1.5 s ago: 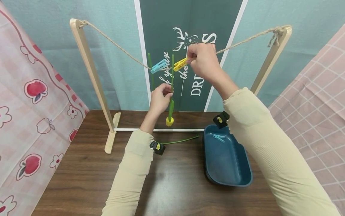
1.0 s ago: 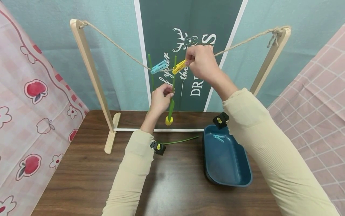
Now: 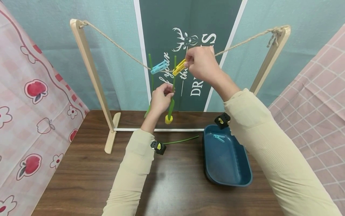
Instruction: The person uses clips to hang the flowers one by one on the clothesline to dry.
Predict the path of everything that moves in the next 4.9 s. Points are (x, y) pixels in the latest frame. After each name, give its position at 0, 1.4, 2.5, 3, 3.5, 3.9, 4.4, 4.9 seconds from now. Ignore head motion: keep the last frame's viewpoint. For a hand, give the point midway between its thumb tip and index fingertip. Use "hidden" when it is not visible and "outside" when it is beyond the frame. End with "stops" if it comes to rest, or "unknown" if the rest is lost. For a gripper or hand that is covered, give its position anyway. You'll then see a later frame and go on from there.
left hand: (176, 91) (176, 91) (174, 97) (172, 105) (168, 114) (166, 122) (166, 129) (166, 132)
right hand: (190, 63) (197, 63) (209, 82) (213, 94) (220, 109) (225, 118) (228, 127) (227, 133)

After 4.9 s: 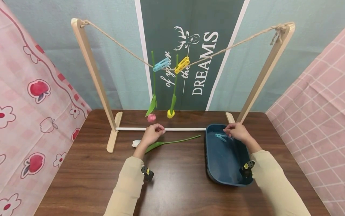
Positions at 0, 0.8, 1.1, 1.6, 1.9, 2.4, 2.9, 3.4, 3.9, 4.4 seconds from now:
light blue clothespin: (221, 137) (221, 137) (220, 138) (220, 139) (220, 139) (220, 139) (220, 135) (213, 129) (202, 129) (195, 130)
left hand: (167, 132) (169, 135) (168, 135) (169, 136) (168, 137) (168, 137) (169, 137) (175, 135) (182, 134) (189, 129)
right hand: (230, 132) (228, 137) (227, 140) (227, 142) (227, 144) (227, 144) (229, 138) (221, 132) (211, 131) (203, 131)

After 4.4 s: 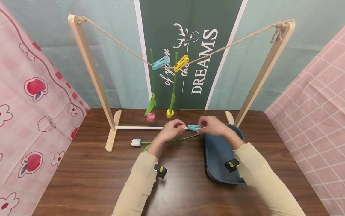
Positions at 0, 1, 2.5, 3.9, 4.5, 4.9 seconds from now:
left hand: (188, 127) (187, 128) (186, 129) (177, 129) (175, 136) (173, 138)

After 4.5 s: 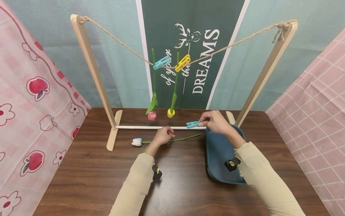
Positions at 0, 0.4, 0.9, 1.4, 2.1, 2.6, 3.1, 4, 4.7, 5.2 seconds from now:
light blue clothespin: (194, 124) (194, 124) (194, 123) (195, 123) (197, 124) (197, 123) (200, 120) (209, 108) (213, 104) (212, 102)
white-blue tulip: (169, 141) (169, 141) (169, 142) (169, 143) (169, 143) (169, 142) (170, 140) (169, 128) (175, 117) (179, 114)
left hand: (176, 136) (174, 138) (174, 140) (173, 141) (173, 142) (174, 141) (172, 140) (170, 129) (178, 117) (182, 113)
right hand: (204, 124) (205, 124) (205, 123) (206, 123) (207, 124) (208, 123) (210, 120) (221, 107) (225, 103) (225, 101)

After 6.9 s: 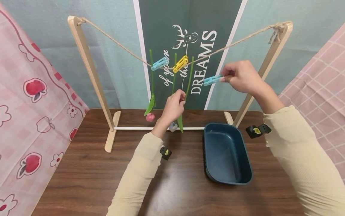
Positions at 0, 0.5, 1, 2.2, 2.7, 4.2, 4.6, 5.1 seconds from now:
light blue clothespin: (212, 80) (209, 70) (206, 60) (203, 57) (201, 62) (202, 63) stops
left hand: (188, 99) (189, 97) (190, 95) (191, 94) (192, 94) stops
right hand: (226, 78) (224, 66) (221, 57) (218, 51) (216, 55) (214, 55) (215, 57) (214, 58)

